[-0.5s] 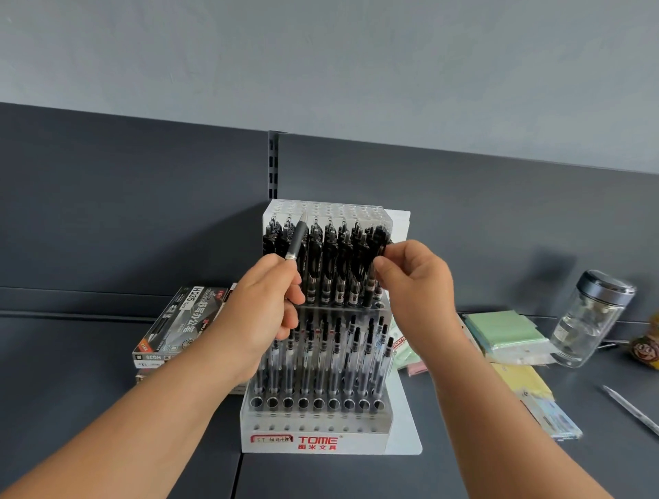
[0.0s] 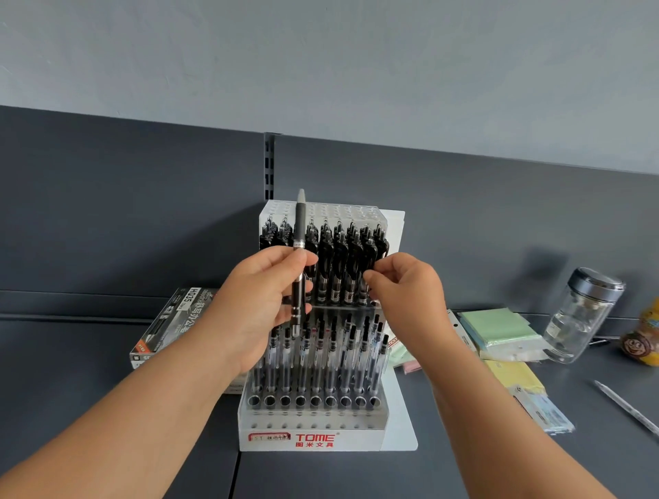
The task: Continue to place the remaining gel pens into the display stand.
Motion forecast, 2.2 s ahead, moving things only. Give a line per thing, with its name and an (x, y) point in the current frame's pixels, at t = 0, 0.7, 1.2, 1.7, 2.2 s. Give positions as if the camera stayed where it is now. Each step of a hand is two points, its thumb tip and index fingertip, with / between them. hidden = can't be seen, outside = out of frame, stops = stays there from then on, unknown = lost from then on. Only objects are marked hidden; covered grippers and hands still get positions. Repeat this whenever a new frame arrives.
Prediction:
black gel pen with grey grip: (299, 262) (322, 252) (384, 262) (383, 269) (382, 270)
left hand: (305, 253)/(321, 258) (332, 247)/(334, 238) (348, 287)/(349, 271) (330, 321)/(309, 284) (328, 318)/(308, 284)
right hand: (368, 267)/(368, 269) (366, 277)/(363, 276) (411, 243)/(418, 249) (385, 252)/(387, 246) (386, 257)/(389, 257)

